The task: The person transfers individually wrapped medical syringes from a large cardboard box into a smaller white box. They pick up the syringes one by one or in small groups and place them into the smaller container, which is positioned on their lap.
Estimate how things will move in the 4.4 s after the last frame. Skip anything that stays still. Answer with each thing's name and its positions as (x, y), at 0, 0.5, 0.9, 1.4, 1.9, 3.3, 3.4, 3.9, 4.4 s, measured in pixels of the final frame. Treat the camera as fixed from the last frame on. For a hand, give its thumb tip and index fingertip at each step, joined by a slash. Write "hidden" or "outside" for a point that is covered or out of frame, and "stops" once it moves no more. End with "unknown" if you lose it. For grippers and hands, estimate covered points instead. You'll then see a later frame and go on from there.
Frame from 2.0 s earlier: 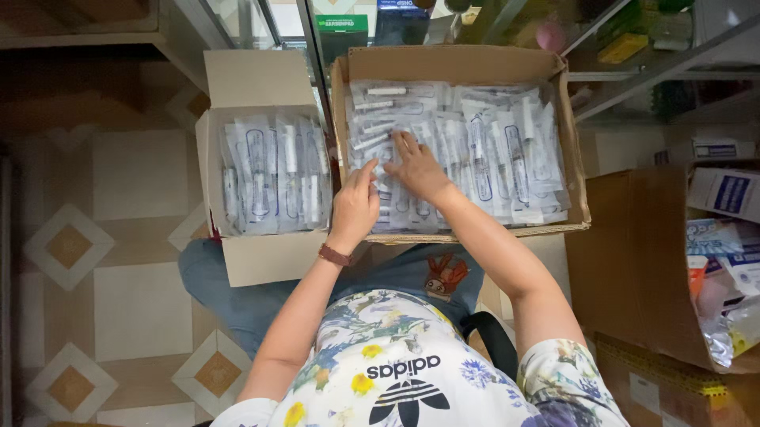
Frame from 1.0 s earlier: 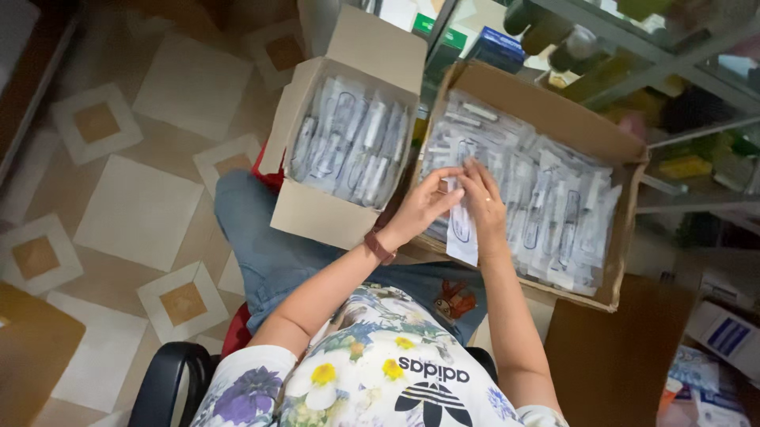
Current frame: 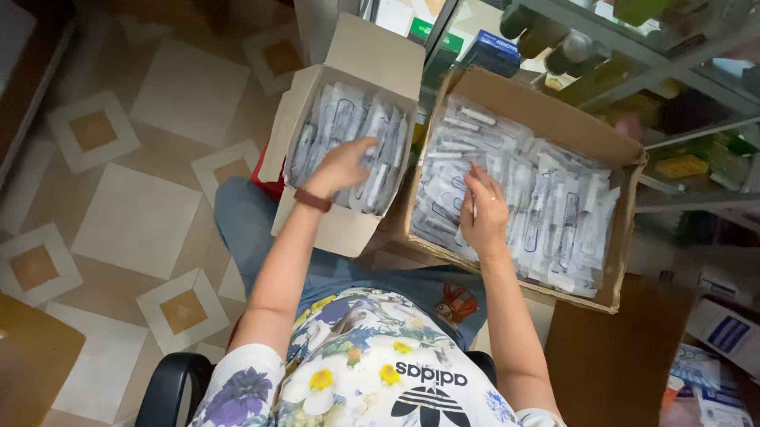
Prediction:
wrapped syringe: hidden hidden hidden hidden (487, 193) (462, 181) (462, 191) (470, 209) (341, 101)
left hand: (362, 170)/(375, 141) (365, 156)/(380, 120) (364, 158)/(375, 126) (432, 172)/(437, 162) (458, 214)/(467, 202) (439, 192)/(469, 179) (440, 191)/(472, 183) (445, 193)/(460, 183) (340, 122)/(330, 109)
right hand: (469, 191)/(467, 177) (470, 190)/(469, 176) (473, 193)/(470, 179) (532, 188)/(533, 180) (464, 217)/(477, 220) (468, 201)/(457, 203) (470, 204)/(461, 208) (479, 208)/(460, 216) (461, 201)/(451, 206)

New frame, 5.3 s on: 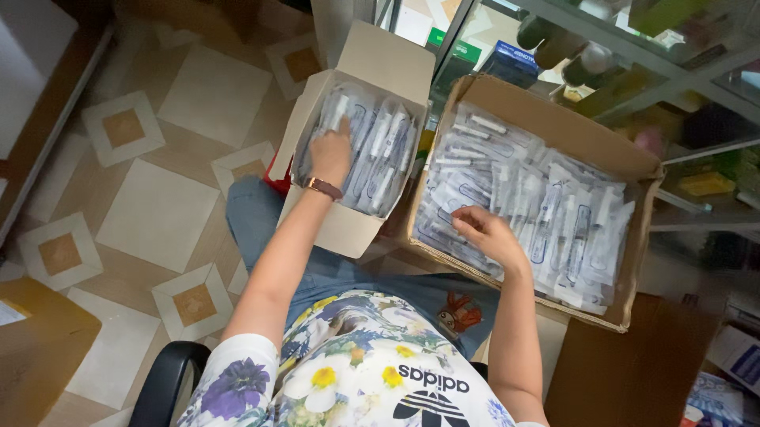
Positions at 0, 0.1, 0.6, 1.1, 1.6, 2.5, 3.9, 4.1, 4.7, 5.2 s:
wrapped syringe: hidden hidden hidden hidden (614, 224) (607, 231) (443, 186) (441, 187) (317, 107) (360, 127)
left hand: (341, 137)/(342, 116) (346, 137)/(344, 121) (335, 126)/(343, 116) (405, 152)/(413, 139) (480, 227)/(490, 217) (475, 232)/(481, 222) (448, 199)/(451, 185) (448, 198)/(451, 187) (353, 118)/(347, 97) (349, 143)/(376, 142)
right hand: (455, 224)/(455, 217) (455, 224)/(456, 218) (459, 221)/(461, 215) (504, 204)/(506, 201) (557, 225)/(570, 219) (591, 253)/(605, 249) (451, 223)/(449, 237) (452, 223)/(448, 238) (453, 217)/(446, 223) (452, 218)/(445, 223)

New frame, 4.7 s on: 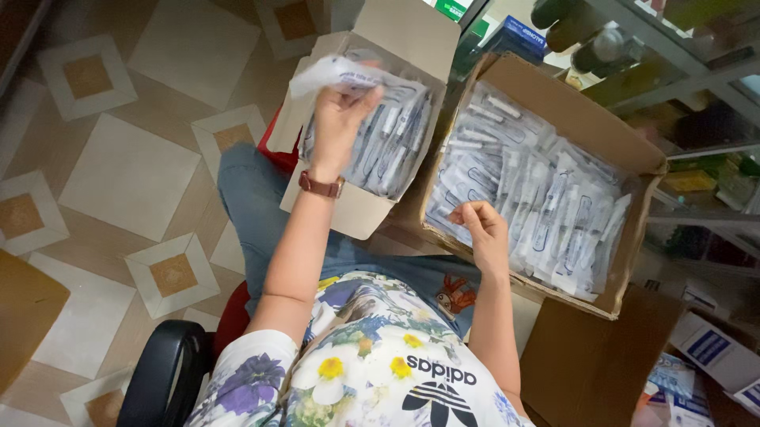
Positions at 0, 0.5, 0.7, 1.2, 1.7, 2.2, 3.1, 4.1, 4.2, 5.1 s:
wrapped syringe: (340, 77) (381, 104) (378, 125) (386, 121) (381, 122) (382, 111) hidden hidden hidden hidden
wrapped syringe: hidden hidden hidden hidden hidden hidden hidden (585, 236) (586, 235) (520, 192)
left hand: (378, 94)/(372, 69) (365, 120)/(397, 122) (355, 132)/(391, 135) (379, 154)/(390, 122) (372, 144)/(398, 127) (382, 150)/(395, 116) (402, 133)/(403, 112) (486, 227)/(493, 215) (487, 226)/(493, 215) (481, 210)/(520, 194)
right hand: (466, 208)/(458, 213) (465, 208)/(457, 212) (463, 208)/(455, 212) (460, 210)/(453, 213) (462, 209)/(454, 211) (462, 209)/(453, 213) (462, 210)/(455, 213) (574, 254)/(596, 241) (575, 255)/(597, 240) (536, 237)/(544, 215)

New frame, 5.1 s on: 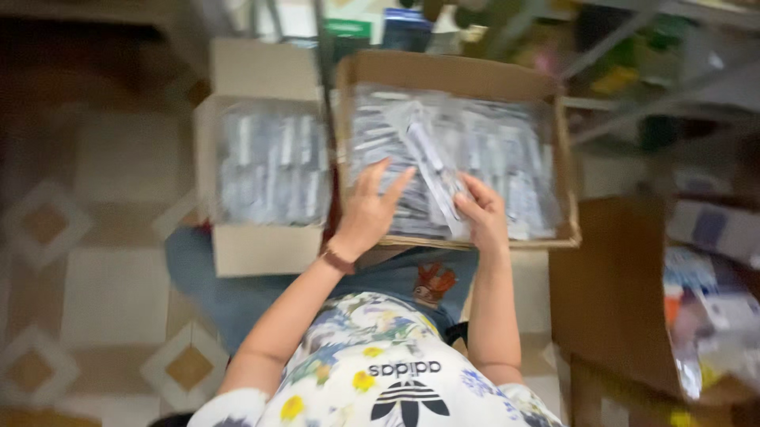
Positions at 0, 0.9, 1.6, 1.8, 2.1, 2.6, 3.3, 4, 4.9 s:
wrapped syringe: (430, 164) (265, 105) (264, 147) (264, 149) (268, 145) (268, 145) hidden hidden hidden
wrapped syringe: hidden hidden (495, 179) (495, 179) (495, 179) (507, 176) (524, 173) (526, 173) (386, 165)
left hand: (389, 198)/(410, 170) (267, 143)/(256, 121) (273, 176)/(252, 160) (272, 183)/(253, 155) (271, 193)/(249, 161) (288, 181)/(274, 160) (407, 213)/(409, 199) (408, 211)/(410, 198) (390, 196)/(384, 180)
right hand: (459, 198)/(460, 175) (394, 204)/(387, 195) (383, 206)/(377, 197) (381, 207)/(376, 197) (381, 206)/(376, 196) (383, 207)/(378, 195) (499, 188)/(518, 169) (508, 199)/(538, 170) (401, 195)/(400, 170)

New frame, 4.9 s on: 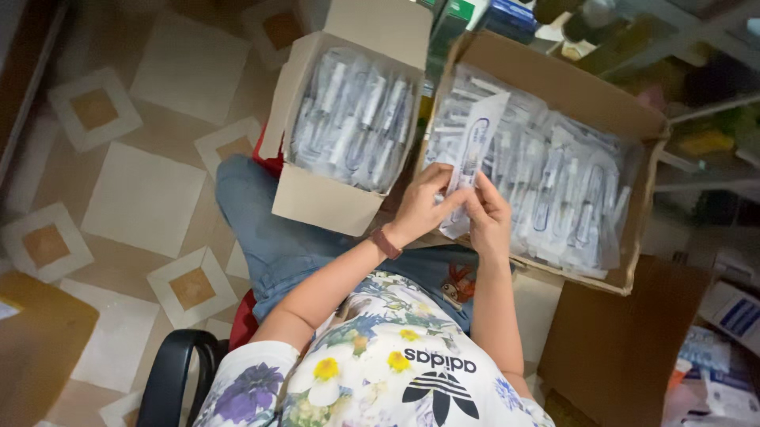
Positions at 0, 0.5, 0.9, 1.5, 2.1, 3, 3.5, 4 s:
wrapped syringe: (473, 160) (407, 117) (312, 86) (384, 106) (393, 112) stops
left hand: (465, 193)/(463, 175) (413, 147)/(415, 136) (323, 103)/(320, 90) (387, 127)/(372, 114) (392, 140)/(385, 119) (381, 174)/(401, 135) (405, 178)/(398, 150) (425, 175)/(421, 150)
right hand: (469, 194)/(474, 168) (456, 194)/(452, 179) (452, 194)/(447, 180) (450, 196)/(444, 182) (448, 196)/(441, 181) (446, 194)/(440, 179) (448, 196)/(441, 181) (460, 195)/(455, 181)

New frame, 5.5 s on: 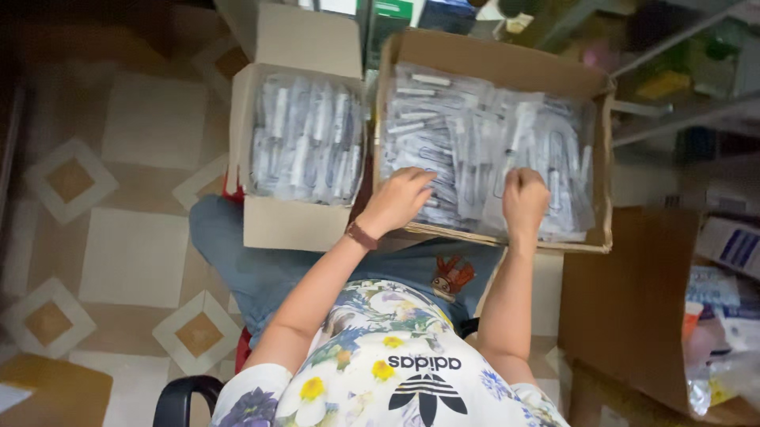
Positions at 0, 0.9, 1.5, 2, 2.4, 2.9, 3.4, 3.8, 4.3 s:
wrapped syringe: (517, 157) (411, 136) (347, 126) (349, 126) (345, 122) stops
wrapped syringe: hidden hidden (532, 169) (532, 169) (532, 169) (532, 169) (532, 169) (530, 165) (474, 149)
left hand: (430, 191)/(435, 174) (409, 172)/(413, 158) (343, 148)/(335, 134) (337, 153)/(337, 144) (354, 139)/(345, 112) (438, 177)/(447, 161) (436, 189)/(439, 175) (436, 189)/(439, 175) (431, 175)/(452, 155)
right hand: (514, 170)/(514, 177) (425, 192)/(426, 201) (416, 194)/(415, 196) (412, 196)/(412, 196) (413, 196)/(413, 194) (441, 190)/(440, 184) (515, 185)/(555, 163) (526, 189)/(543, 179) (492, 178)/(488, 178)

